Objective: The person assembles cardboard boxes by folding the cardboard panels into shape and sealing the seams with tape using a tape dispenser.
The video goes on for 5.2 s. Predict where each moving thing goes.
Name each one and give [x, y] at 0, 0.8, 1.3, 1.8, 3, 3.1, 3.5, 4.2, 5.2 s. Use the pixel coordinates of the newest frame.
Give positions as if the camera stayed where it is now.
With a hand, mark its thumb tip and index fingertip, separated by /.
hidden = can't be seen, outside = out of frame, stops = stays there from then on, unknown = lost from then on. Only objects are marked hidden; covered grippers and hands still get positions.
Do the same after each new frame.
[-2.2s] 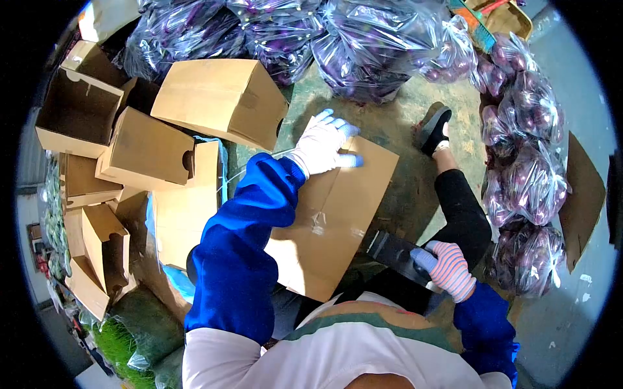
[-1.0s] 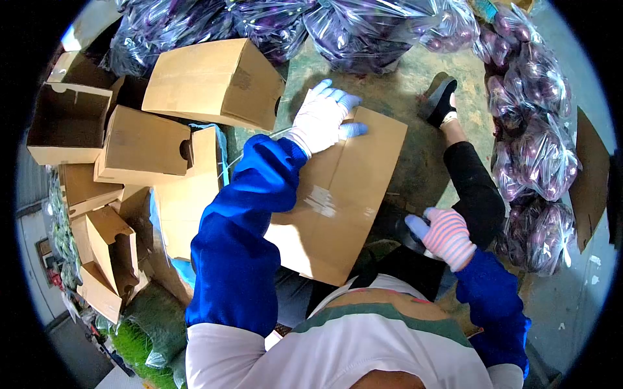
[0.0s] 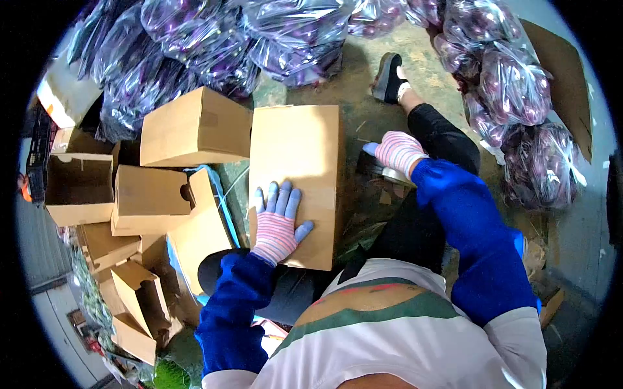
taped cardboard box: [295, 185] [299, 182] [305, 153] [305, 153] [304, 160] [310, 156] [315, 154] [305, 157] [310, 151]
black tape dispenser: [382, 167] [375, 122] [433, 115] [380, 180] [331, 134] [330, 134] [334, 130] [412, 93] [409, 105]
left hand: [310, 227]/[294, 194] [266, 244]/[257, 236] [273, 177]/[255, 163] [273, 188]/[317, 191] [246, 193]/[250, 196] [253, 190]/[259, 191] [256, 190]/[260, 192] [296, 195]/[267, 164] [398, 150]/[389, 126]
right hand: [367, 147]/[389, 153] [360, 98]/[358, 102] [489, 110]/[452, 98] [428, 168]/[398, 158] [332, 119]/[348, 112] [330, 118]/[347, 112] [336, 118]/[351, 111] [430, 83]/[434, 78] [391, 104]/[406, 93]

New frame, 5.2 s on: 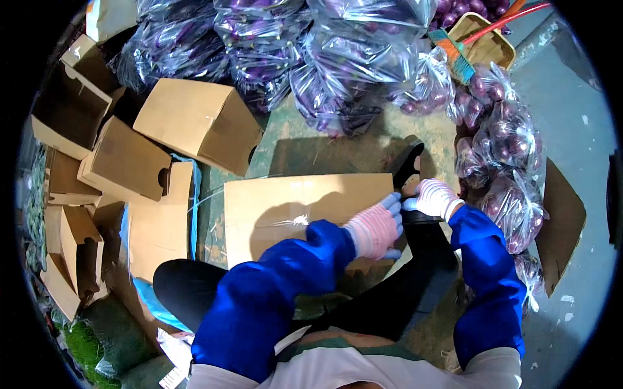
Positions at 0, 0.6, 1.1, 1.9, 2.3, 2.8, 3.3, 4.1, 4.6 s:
taped cardboard box: [310, 214] [300, 211] [301, 213] [170, 89] [184, 77] stops
black tape dispenser: [419, 212] [400, 190] [393, 225] [266, 182] [331, 239] [331, 273] [324, 269] [304, 307] [335, 300]
folding cardboard box blank: hidden hidden hidden hidden hidden hidden hidden [123, 374] [118, 388]
flat cardboard box blank: [159, 226] [159, 226] [159, 226] [159, 226] [159, 226] [159, 226] [165, 238] [114, 327] [108, 313]
left hand: [393, 255]/[394, 227] [407, 244]/[407, 231] [226, 225]/[236, 224] [168, 164]/[150, 153] [148, 193]/[139, 182] [196, 291]/[197, 289] [186, 279]/[188, 279] [134, 380]/[140, 385] outside
right hand: [404, 205]/[420, 197] [403, 185]/[411, 194] [393, 212]/[385, 213] [301, 160]/[281, 149] [352, 224]/[332, 218] [340, 261]/[335, 248] [331, 262]/[327, 244] [310, 307]/[291, 285] [352, 299]/[333, 275]

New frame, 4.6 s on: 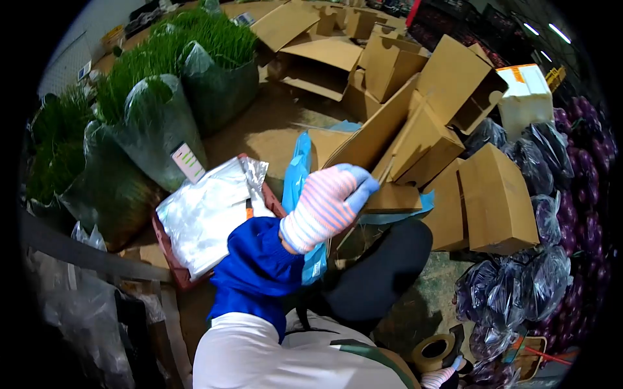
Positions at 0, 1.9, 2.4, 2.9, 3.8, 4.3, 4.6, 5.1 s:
black tape dispenser: [438, 350] hidden [490, 341] [454, 278] [413, 275] [423, 308] stops
folding cardboard box blank: [401, 160] hidden [449, 235] [454, 240] [428, 232] [430, 261] [434, 262] [428, 266]
flat cardboard box blank: [368, 136] hidden [418, 156] [439, 204] [420, 169] [414, 188] [415, 187] [408, 200]

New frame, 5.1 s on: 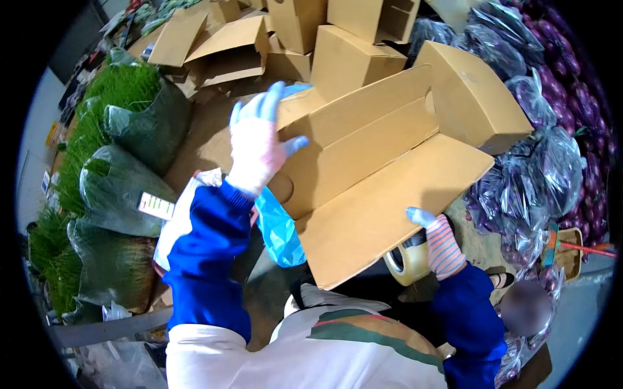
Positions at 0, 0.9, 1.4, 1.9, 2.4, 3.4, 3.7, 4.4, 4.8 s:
black tape dispenser: [409, 260] [428, 301] [412, 311] [393, 306] [413, 308] [413, 298] [414, 299] [412, 298] [410, 291]
folding cardboard box blank: [391, 209] [423, 231] [444, 223] [456, 249] [442, 241] [458, 242] [459, 244] [457, 241] [466, 230]
flat cardboard box blank: [350, 141] [400, 182] [410, 174] [425, 183] [380, 179] [418, 194] [421, 196] [419, 194] [421, 190]
left hand: [299, 142]/[282, 86] [351, 245]/[338, 237] [381, 241]/[367, 234] [388, 263]/[389, 244] [339, 233]/[345, 217] [362, 285]/[364, 248] [359, 286]/[368, 250] [363, 268]/[374, 247] [374, 254]/[367, 246]
right hand: [410, 213]/[406, 203] [439, 246]/[427, 235] [432, 281]/[420, 273] [397, 274]/[397, 265] [411, 268]/[410, 264] [412, 264]/[413, 265] [415, 264]/[409, 255] [418, 250]/[411, 258] [408, 248]/[412, 257]

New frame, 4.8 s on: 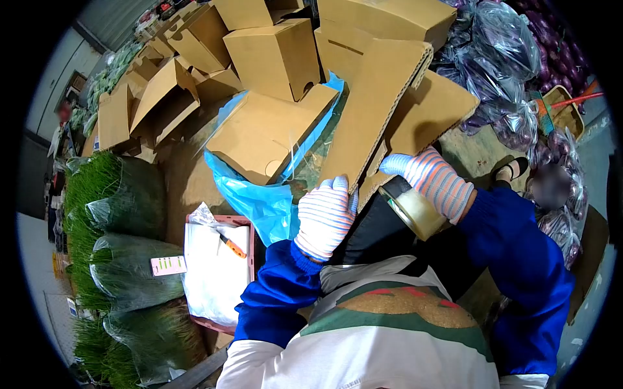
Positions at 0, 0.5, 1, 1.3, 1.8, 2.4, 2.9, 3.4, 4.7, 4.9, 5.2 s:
black tape dispenser: [411, 208] [416, 215] [437, 226] [467, 254] [521, 280] [533, 218] [503, 187] [508, 199] [527, 217] [539, 230] [515, 224]
folding cardboard box blank: [428, 117] [384, 147] [388, 161] [411, 159] [467, 165] [513, 158] [491, 161] [483, 177] [457, 145] [458, 135] [456, 135]
flat cardboard box blank: [375, 115] [333, 103] [204, 147] [231, 141] [289, 112] stops
left hand: [354, 190]/[342, 186] [310, 160]/[299, 167] [154, 159]/[154, 154] [179, 150]/[184, 157] [309, 108]/[303, 95] [486, 199]/[494, 178] [491, 168]/[481, 159] [501, 179]/[490, 163] [410, 94]/[414, 90] [391, 76]/[398, 76] [408, 83]/[408, 74]
right hand: [380, 165]/[394, 174] [382, 176]/[391, 175] [426, 193]/[422, 184] [476, 216]/[471, 206] [566, 249]/[560, 231] [550, 183]/[545, 175] [510, 166]/[508, 164] [509, 165]/[506, 174] [521, 186]/[524, 190] [530, 198]/[532, 200] [512, 209]/[516, 213]

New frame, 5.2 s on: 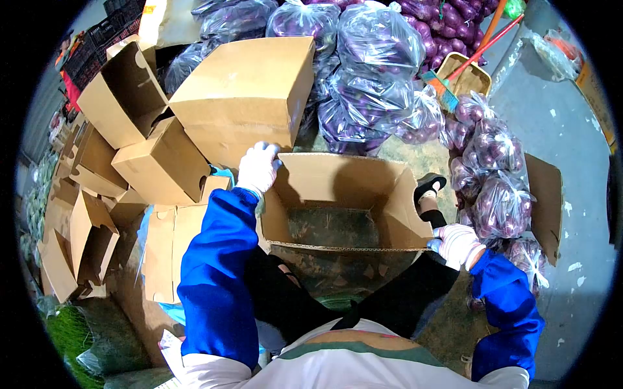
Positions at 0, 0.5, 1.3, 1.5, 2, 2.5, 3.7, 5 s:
black tape dispenser: [440, 255] [438, 243] [444, 204] [449, 232] [470, 139] [432, 175] [421, 239] [390, 188]
folding cardboard box blank: [343, 204] [352, 199] [354, 200] [357, 198] [363, 191] [359, 192] [367, 196] [358, 204]
left hand: [277, 167]/[275, 155] [304, 204]/[284, 191] [335, 257]/[342, 250] [335, 236]/[331, 230] [362, 220]/[377, 194] [366, 213]/[375, 189] [367, 203]/[372, 172] [357, 229]/[344, 197]
right hand: [431, 245]/[439, 242] [430, 237]/[437, 233] [406, 229]/[407, 221] [433, 219]/[434, 214] [497, 152]/[492, 141] [458, 174]/[453, 172] [450, 229]/[432, 220] [415, 180]/[409, 179]

